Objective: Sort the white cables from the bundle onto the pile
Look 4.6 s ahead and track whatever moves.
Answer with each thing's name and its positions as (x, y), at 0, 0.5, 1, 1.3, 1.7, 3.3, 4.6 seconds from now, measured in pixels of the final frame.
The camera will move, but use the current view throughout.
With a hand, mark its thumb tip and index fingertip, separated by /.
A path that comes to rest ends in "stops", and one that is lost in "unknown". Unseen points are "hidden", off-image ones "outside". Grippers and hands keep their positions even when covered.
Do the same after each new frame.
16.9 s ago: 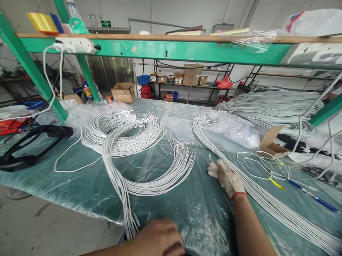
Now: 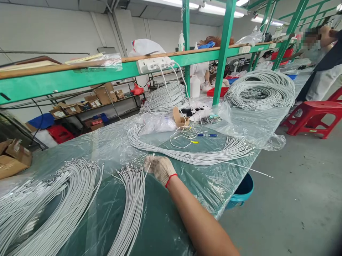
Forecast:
white cable: (135, 203) (147, 212) (149, 200) (149, 204) (148, 204) hidden hidden
right hand: (147, 158)/(148, 162) (145, 167)/(143, 173) (154, 156)/(155, 161) (154, 157)/(155, 163) (153, 157)/(157, 164) (169, 163)/(170, 166) (139, 217)/(144, 232)

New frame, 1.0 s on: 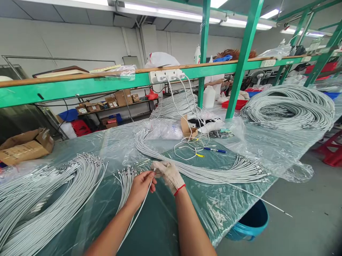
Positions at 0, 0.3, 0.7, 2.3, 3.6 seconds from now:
left hand: (157, 173)/(156, 176) (157, 172)/(157, 177) (158, 173)/(158, 178) outside unknown
right hand: (153, 163)/(153, 168) (152, 164)/(153, 170) (152, 164)/(154, 172) (169, 172)/(170, 175) (127, 223)/(129, 240)

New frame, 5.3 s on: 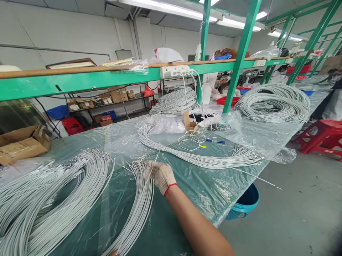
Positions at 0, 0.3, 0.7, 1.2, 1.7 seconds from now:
white cable: (138, 201) (142, 196) (149, 191) (159, 199) (154, 188)
right hand: (149, 161)/(150, 167) (155, 153)/(154, 159) (158, 154)/(159, 160) (160, 165)/(156, 170) (168, 150)/(160, 159)

